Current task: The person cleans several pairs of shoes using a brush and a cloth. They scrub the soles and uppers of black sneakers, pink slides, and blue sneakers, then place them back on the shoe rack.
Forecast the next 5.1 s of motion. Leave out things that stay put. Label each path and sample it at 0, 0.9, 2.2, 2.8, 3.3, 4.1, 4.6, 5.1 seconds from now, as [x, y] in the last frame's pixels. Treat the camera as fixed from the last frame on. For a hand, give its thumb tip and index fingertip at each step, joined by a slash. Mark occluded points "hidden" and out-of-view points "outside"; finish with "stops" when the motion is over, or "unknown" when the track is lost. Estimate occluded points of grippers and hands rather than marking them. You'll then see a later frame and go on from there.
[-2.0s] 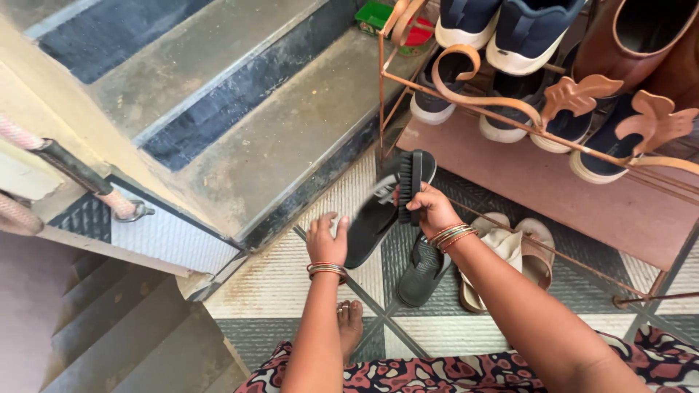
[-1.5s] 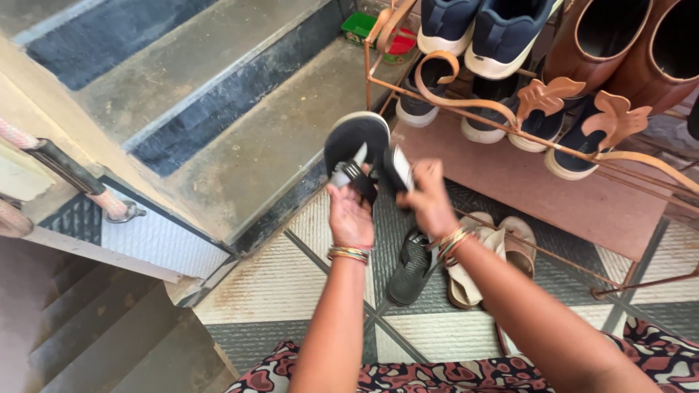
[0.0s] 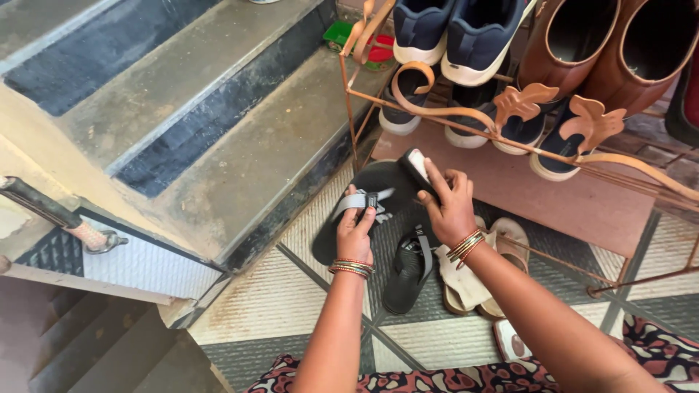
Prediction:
black flip-flop with grey straps: [360, 210] [344, 153] [349, 228] [357, 243] [362, 237] [493, 217] [585, 244] [609, 201]
black flip-flop with grey straps: [408, 267] [408, 267] [408, 267] [408, 267] [408, 267] [517, 260] [612, 298] [603, 270]
black shoe brush with white label: [417, 170] [385, 259] [405, 256] [410, 332] [424, 326] stops
left hand: [372, 209]/[352, 185] [333, 174]/[322, 153] [371, 235]/[354, 227] [385, 263]/[366, 258] [379, 251]/[371, 254] [503, 232]/[481, 237] [611, 259]/[583, 257] [602, 225]/[575, 228]
right hand: [421, 195]/[427, 162] [390, 255]/[387, 242] [413, 279]/[412, 265] [428, 342]/[410, 326] [401, 301]/[411, 278] [520, 295]/[525, 297] [617, 329]/[606, 332] [601, 303]/[593, 308]

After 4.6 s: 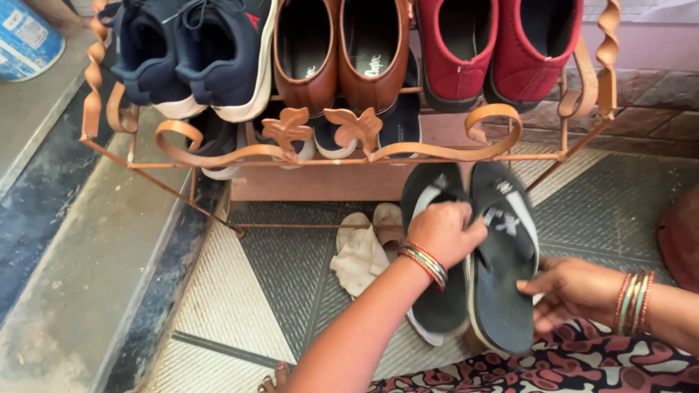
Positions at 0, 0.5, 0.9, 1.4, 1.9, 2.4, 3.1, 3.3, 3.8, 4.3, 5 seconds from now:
black flip-flop with grey straps: [435, 246] [441, 189] [441, 162] [428, 140] [431, 143] [444, 125] stops
black flip-flop with grey straps: [502, 257] [487, 231] [486, 217] [478, 167] [477, 154] [492, 143] [487, 146] [491, 147] [497, 142] [488, 139] [492, 134]
dark grey sneaker with white sole: [286, 142] [286, 142] [286, 142] [286, 142] [286, 142] [286, 142] [286, 142] [286, 142] [269, 135] stops
left hand: [485, 223]/[463, 227] [464, 192]/[444, 204] [468, 190]/[450, 199] [464, 159]/[457, 133] [449, 221]/[440, 179] [447, 186]/[441, 168] [427, 184]/[408, 184] [320, 175]/[273, 176] [300, 150]/[265, 142] [394, 165]/[389, 145] [440, 174]/[428, 136]
right hand: [516, 284]/[512, 285] [495, 264]/[495, 266] [491, 254]/[496, 254] [492, 180]/[501, 167] [491, 152]/[517, 132] [516, 146]/[527, 121] [503, 148]/[527, 132] [522, 131]/[540, 126] [504, 126]/[517, 115] [505, 124]/[517, 115] [517, 119]/[527, 113]

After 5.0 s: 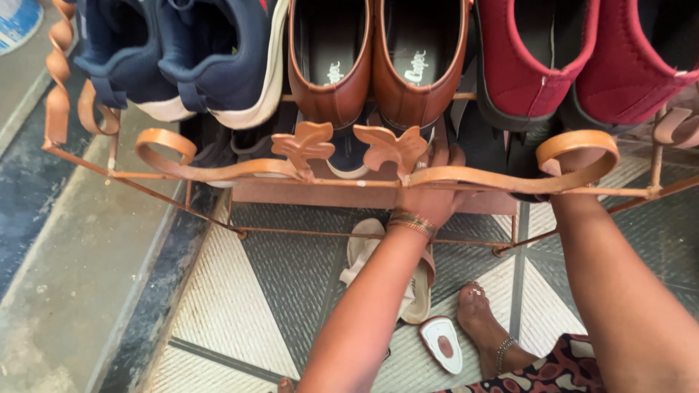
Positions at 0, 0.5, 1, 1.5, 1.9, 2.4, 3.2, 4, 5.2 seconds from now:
black flip-flop with grey straps: [532, 153] [548, 169] stops
black shoe brush with white label: [366, 362] [366, 362] [366, 362] [366, 362] [366, 362] [366, 362] [294, 289] [318, 263] [321, 335]
cream cloth: [384, 284] [385, 284] [352, 281] [403, 240] [432, 211] [451, 208] stops
pink and beige thong sandal: [371, 266] [371, 266] [371, 266] [352, 281] [316, 294] [316, 291] [288, 291] [254, 299] [310, 296]
left hand: [468, 194]/[458, 150] [377, 289]/[363, 263] [349, 270]/[355, 258] [387, 312]/[371, 283] [349, 278]/[326, 272] [335, 276]/[333, 278] [273, 267]/[315, 250] [265, 273]/[275, 268] [328, 321]/[318, 319]
right hand: [555, 133]/[568, 126] [425, 268]/[424, 264] [366, 308]/[375, 267] [415, 221]/[423, 213] [447, 198]/[460, 189] [392, 290]/[390, 283] [318, 286]/[321, 246] [336, 265]/[347, 228] [355, 345]/[338, 327]

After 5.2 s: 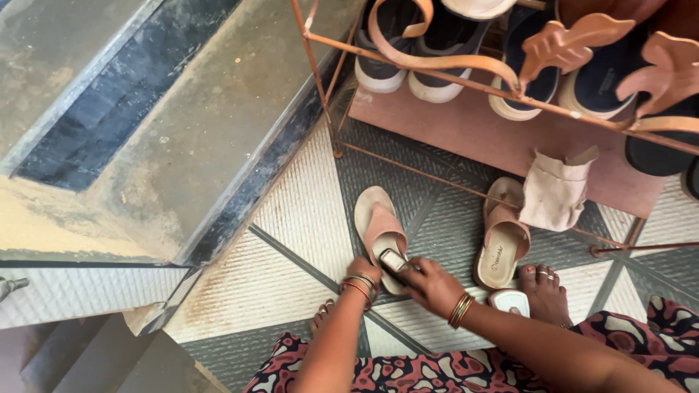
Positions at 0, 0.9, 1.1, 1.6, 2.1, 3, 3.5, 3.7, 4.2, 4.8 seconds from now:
black shoe brush with white label: [398, 266] [393, 245] [394, 247] [459, 274] [440, 249] [394, 221] [421, 263] [427, 222] [420, 255] [399, 238]
pink and beige thong sandal: [381, 235] [374, 233] [370, 233] [373, 226] [322, 210] stops
pink and beige thong sandal: [502, 233] [502, 233] [502, 233] [502, 233] [471, 239] [392, 247] [392, 244] [394, 246] [388, 236] [388, 234]
left hand: [378, 267]/[367, 263] [388, 275]/[379, 267] [386, 274]/[374, 275] [418, 258]/[405, 231] [368, 253]/[356, 228] [371, 283]/[366, 239] [372, 288]/[365, 237] [372, 287]/[365, 238] [413, 278]/[366, 240] [402, 279]/[393, 280]
right hand: [411, 292]/[400, 270] [393, 255]/[389, 238] [405, 267]/[386, 247] [479, 285]/[464, 258] [453, 266]/[454, 237] [403, 240]/[409, 216] [427, 275]/[435, 247] [431, 246]/[442, 227] [439, 272]/[424, 242] [400, 256]/[391, 232]

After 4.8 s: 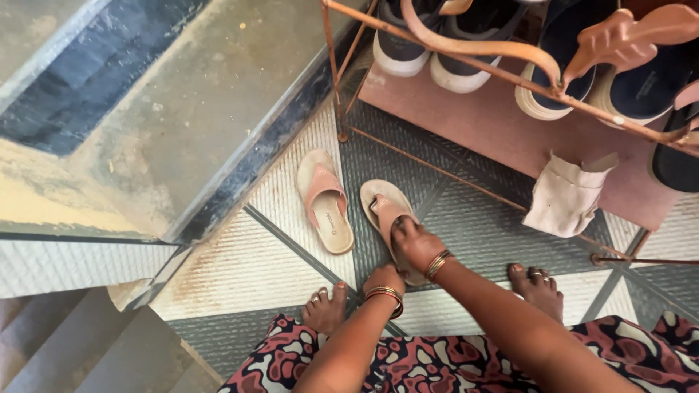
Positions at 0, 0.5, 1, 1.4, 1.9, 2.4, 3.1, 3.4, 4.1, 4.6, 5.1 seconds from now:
black shoe brush with white label: [404, 231] [458, 275] [455, 257] [411, 238] [412, 240] [470, 223] [411, 230] [488, 250] [470, 232] [458, 227] [440, 228]
pink and beige thong sandal: [393, 227] [412, 227] [398, 221] [385, 223] [382, 225] [401, 234] [412, 254] [396, 246] [384, 238] [412, 230] [405, 231]
left hand: [403, 273]/[393, 273] [403, 258]/[397, 252] [414, 225]/[388, 218] [387, 217]/[374, 228] [384, 225]/[369, 232] [402, 248]/[398, 240] [402, 280]/[411, 268] [409, 265]/[402, 249] [387, 219]/[387, 214] [424, 246]/[394, 210] [410, 241]/[381, 214]
right hand: [404, 249]/[396, 224] [484, 279]/[468, 262] [475, 257]/[466, 248] [413, 264]/[426, 251] [398, 268]/[415, 257] [468, 246]/[483, 230] [425, 242]/[419, 222] [505, 257]/[497, 241] [479, 251]/[479, 237] [454, 236]/[463, 226] [436, 240]/[447, 230]

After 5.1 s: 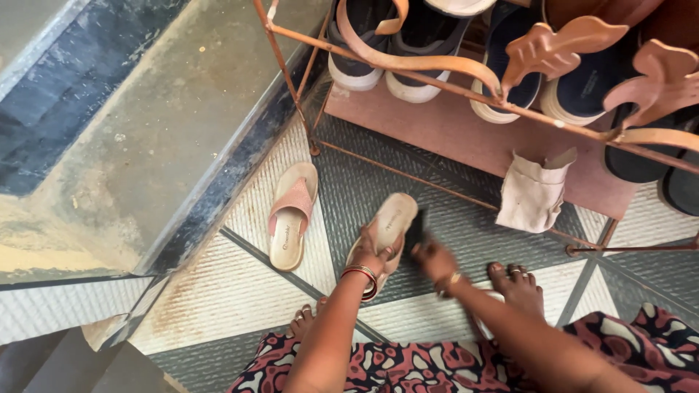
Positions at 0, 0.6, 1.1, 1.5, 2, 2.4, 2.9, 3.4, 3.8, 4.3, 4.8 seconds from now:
black shoe brush with white label: [417, 235] [397, 339] [397, 339] [397, 339] [397, 339] [397, 339] [384, 340] [365, 227] [364, 220] [402, 201] [427, 218]
pink and beige thong sandal: [293, 215] [293, 215] [287, 210] [283, 214] [288, 212] [288, 209] [370, 224] [374, 233] [374, 234] [367, 241] [367, 236]
pink and beige thong sandal: [382, 240] [377, 240] [363, 243] [388, 196] [460, 130] [467, 128] stops
left hand: [388, 250]/[359, 225] [370, 237]/[382, 220] [304, 231]/[275, 218] [310, 243]/[266, 224] [306, 245]/[264, 225] [308, 252]/[264, 235] [362, 270]/[336, 231] [356, 284]/[344, 237] [358, 287]/[345, 240] [358, 287]/[341, 244] [392, 261]/[370, 247]
right hand: [415, 247]/[426, 236] [408, 285]/[409, 252] [386, 246]/[394, 236] [407, 214]/[412, 217] [480, 132]/[486, 134] [455, 191]/[462, 185] [403, 334]/[385, 321] [379, 244]/[374, 222] [379, 252]/[371, 226] [400, 221]/[401, 196] [420, 230]/[435, 208]

